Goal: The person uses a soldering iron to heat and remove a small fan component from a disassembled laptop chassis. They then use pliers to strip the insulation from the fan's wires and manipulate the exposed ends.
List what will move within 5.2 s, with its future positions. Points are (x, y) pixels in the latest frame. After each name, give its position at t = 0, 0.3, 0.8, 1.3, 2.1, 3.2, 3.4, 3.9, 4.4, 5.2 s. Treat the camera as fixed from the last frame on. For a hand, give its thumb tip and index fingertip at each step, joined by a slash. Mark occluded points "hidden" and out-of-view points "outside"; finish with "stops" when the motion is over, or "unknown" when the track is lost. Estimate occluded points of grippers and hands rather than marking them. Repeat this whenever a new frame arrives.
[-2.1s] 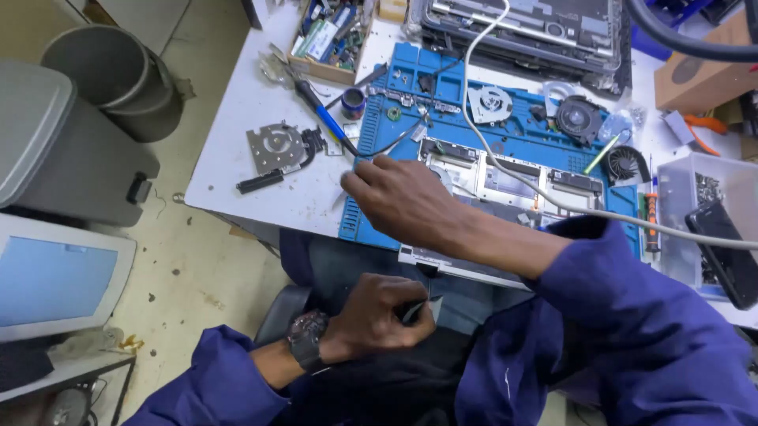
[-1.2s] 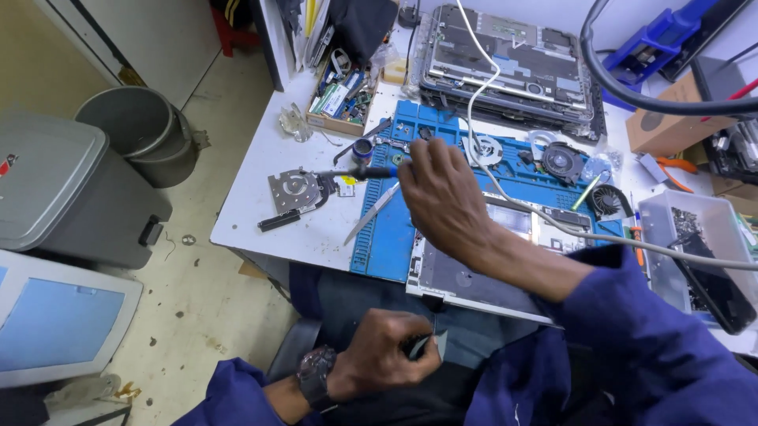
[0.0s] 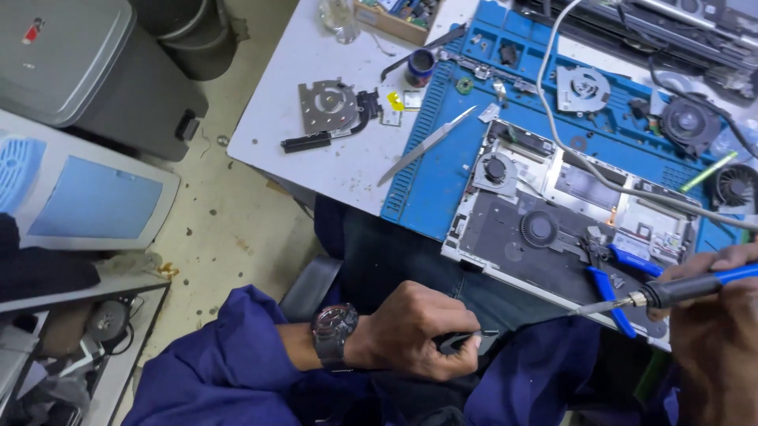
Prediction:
blue-handled soldering iron: (711, 283) (690, 266) (734, 277) (693, 263) (628, 273) (621, 272) (629, 272) (639, 253) (651, 273) (632, 265)
small grey and black laptop fan: (464, 342) (460, 330) (459, 326) (460, 305) (457, 290) (484, 227) (484, 229) (492, 233) (501, 227) (486, 235)
left hand: (471, 336)/(464, 339) (466, 326)/(460, 327) (469, 322)/(461, 324) (471, 300)/(464, 306) (468, 284)/(456, 291) (495, 222)/(485, 227) (496, 222)/(484, 227) (502, 225)/(492, 229) (510, 221)/(499, 221) (500, 218)/(487, 233)
right hand: (735, 274)/(720, 268) (729, 272)/(688, 249) (727, 291)/(717, 269) (676, 275)/(678, 268) (614, 289)/(628, 281) (610, 295)/(624, 282) (621, 294)/(638, 284) (627, 292)/(622, 261) (638, 311)/(626, 285) (613, 292)/(617, 276)

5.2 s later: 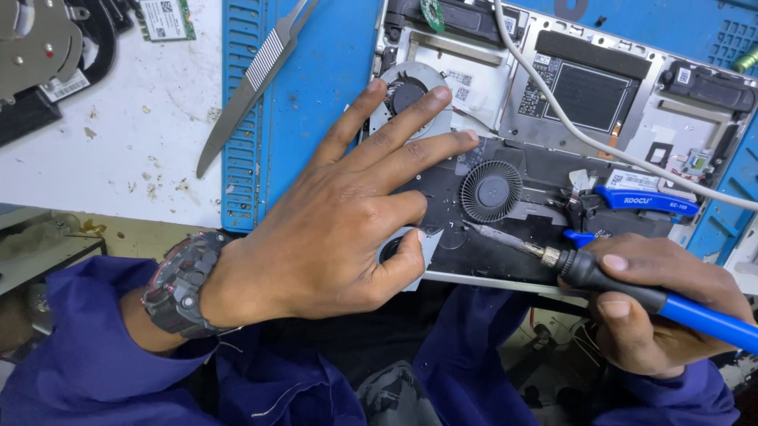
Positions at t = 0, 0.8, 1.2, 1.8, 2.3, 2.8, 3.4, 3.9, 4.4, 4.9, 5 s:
blue-handled soldering iron: (649, 301) (699, 295) (627, 283) (623, 277) (624, 275) (632, 278) (650, 297) (620, 286) stops
left hand: (421, 220)/(403, 243) (415, 229)/(388, 253) (419, 227)/(393, 253) (416, 225)/(390, 250) (416, 223)/(390, 249) (411, 229)/(387, 251) (405, 238)/(379, 257) (404, 233)/(375, 257) stops
right hand: (603, 289)/(614, 264) (674, 298)/(663, 270) (595, 281)/(586, 252) (591, 277)/(584, 246) (591, 275)/(586, 244) (605, 281)/(596, 246) (600, 294)/(618, 268) (573, 276)/(576, 248) (574, 283)/(574, 245) stops

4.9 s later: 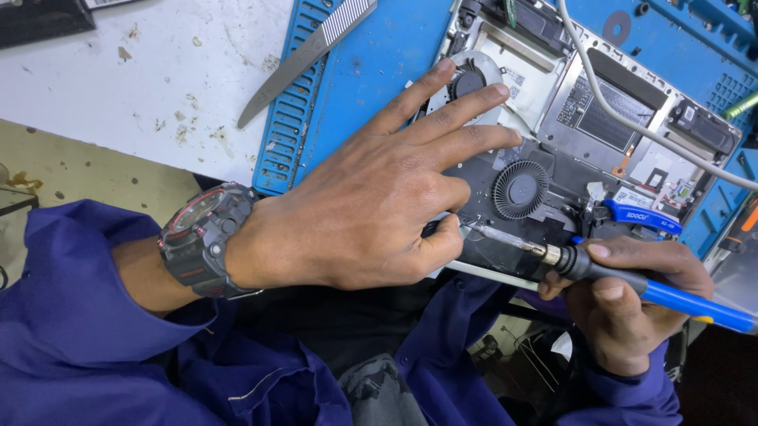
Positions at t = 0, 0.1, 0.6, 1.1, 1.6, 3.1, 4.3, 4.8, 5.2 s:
blue-handled soldering iron: (638, 285) (638, 285) (639, 285) (636, 286) (636, 287) (640, 292) (639, 293) (625, 315) (618, 316)
right hand: (603, 281)/(594, 249) (602, 282)/(594, 248) (604, 278)/(597, 248) (598, 276)/(595, 252) (598, 277)/(593, 249) (598, 281)/(594, 252) (598, 283)/(593, 253) (565, 298)/(590, 288) (564, 297)/(584, 295)

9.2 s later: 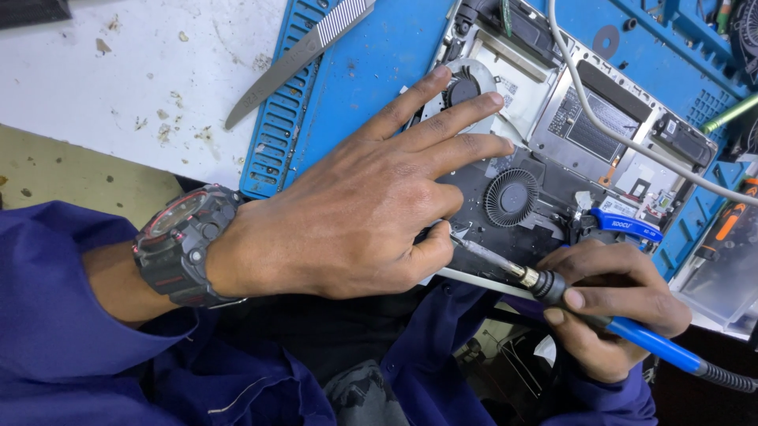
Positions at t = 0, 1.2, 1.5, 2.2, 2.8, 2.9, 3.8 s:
blue-handled soldering iron: (605, 322) (609, 319) (618, 320) (659, 304) (645, 303) (642, 302) (650, 306)
small grey and black laptop fan: (424, 240) (422, 239) (424, 241) (448, 251) stops
left hand: (453, 219)/(413, 239) (455, 213)/(413, 243) (453, 217)/(409, 243) (469, 227)/(444, 243) stops
right hand: (548, 306)/(572, 300) (555, 302)/(579, 295) (564, 304)/(588, 294) (614, 292)/(619, 264) (595, 293)/(606, 273) (593, 291)/(603, 274) (600, 289)/(610, 277)

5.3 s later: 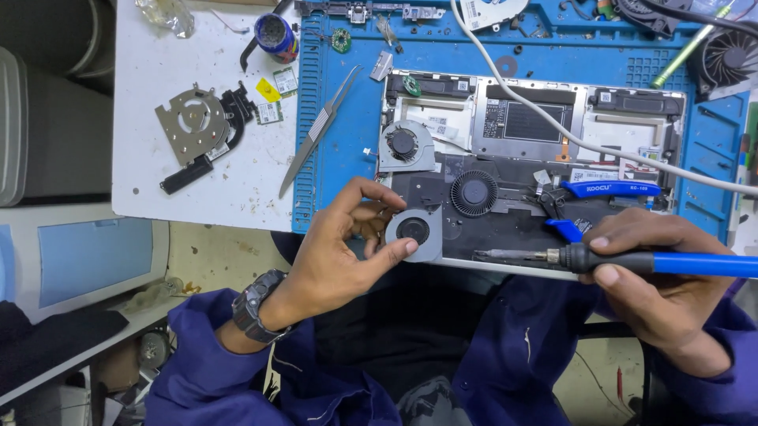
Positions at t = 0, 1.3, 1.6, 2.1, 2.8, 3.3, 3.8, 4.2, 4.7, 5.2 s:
blue-handled soldering iron: (646, 263) (559, 253) (550, 250) (537, 255) (544, 257) (548, 252) (538, 253) (535, 253) stops
small grey and black laptop fan: (413, 232) (398, 226) (388, 222) (378, 225) stops
left hand: (415, 244)/(398, 209) (393, 216)/(406, 202) (389, 210)/(390, 180) (388, 216)/(382, 181) (387, 215)/(387, 184) stops
right hand: (596, 262)/(599, 245) (533, 255)/(523, 232) (526, 251)/(515, 222) (516, 257)/(506, 227) (522, 256)/(514, 229) (527, 257)/(526, 224) (520, 258)/(515, 227) (515, 255)/(509, 227) (515, 258)/(502, 229) (511, 260)/(501, 229)

